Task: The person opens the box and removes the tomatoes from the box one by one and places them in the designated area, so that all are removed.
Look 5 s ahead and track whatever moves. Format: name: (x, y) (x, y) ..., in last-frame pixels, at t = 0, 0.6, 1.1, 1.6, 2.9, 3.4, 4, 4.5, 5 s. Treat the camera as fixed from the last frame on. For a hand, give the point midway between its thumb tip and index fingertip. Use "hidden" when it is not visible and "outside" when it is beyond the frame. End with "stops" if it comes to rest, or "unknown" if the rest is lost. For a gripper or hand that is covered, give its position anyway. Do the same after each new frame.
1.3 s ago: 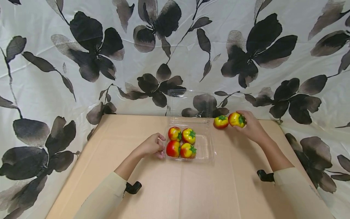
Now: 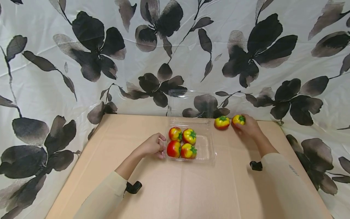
right hand: (239, 119) (239, 120) (240, 121) (239, 121) (234, 123) (218, 129) (199, 144) (191, 150) (187, 152)

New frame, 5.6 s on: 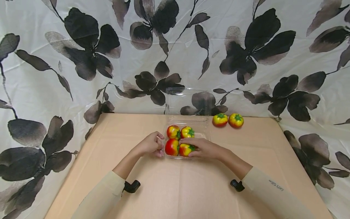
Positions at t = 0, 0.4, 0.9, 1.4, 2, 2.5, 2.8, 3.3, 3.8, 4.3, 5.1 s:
red-yellow tomato: (187, 149) (187, 149) (191, 146) (202, 142) (220, 131) (237, 122) (246, 119) (254, 116) (256, 118) (254, 120) (252, 121)
right hand: (183, 151) (183, 150) (190, 147) (199, 142) (218, 131) (234, 122) (244, 117) (253, 113) (257, 115) (256, 117) (255, 119)

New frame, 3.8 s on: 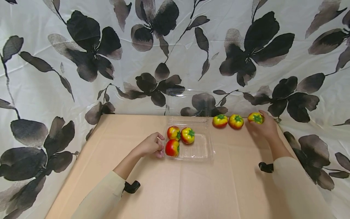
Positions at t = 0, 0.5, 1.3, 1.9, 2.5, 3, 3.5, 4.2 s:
right hand: (257, 116) (256, 118) (255, 120) (256, 120) (258, 115) (248, 111) (227, 115) (196, 128)

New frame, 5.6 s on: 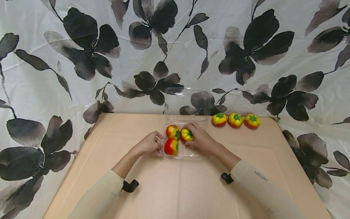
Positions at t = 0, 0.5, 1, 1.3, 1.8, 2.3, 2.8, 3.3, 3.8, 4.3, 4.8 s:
red-yellow tomato: (187, 134) (189, 133) (198, 127) (205, 124) (217, 122) (223, 126) (222, 132) (221, 133) stops
right hand: (183, 137) (185, 136) (194, 129) (202, 126) (214, 124) (223, 127) (222, 133) stops

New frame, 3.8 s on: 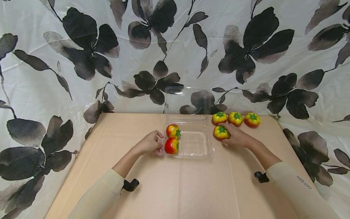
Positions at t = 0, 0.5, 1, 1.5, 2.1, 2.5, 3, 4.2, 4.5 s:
right hand: (221, 133) (220, 133) (222, 132) (217, 131) (196, 139) (183, 146) (176, 147) (169, 147) (171, 146)

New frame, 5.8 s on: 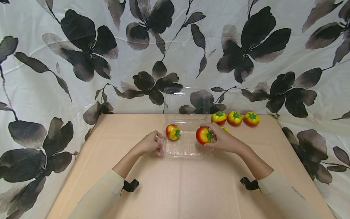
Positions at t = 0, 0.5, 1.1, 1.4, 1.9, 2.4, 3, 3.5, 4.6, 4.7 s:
mostly red tomato: (205, 136) (222, 131) (238, 128) (241, 128) (240, 133) stops
right hand: (202, 136) (219, 131) (236, 128) (239, 128) (239, 133) stops

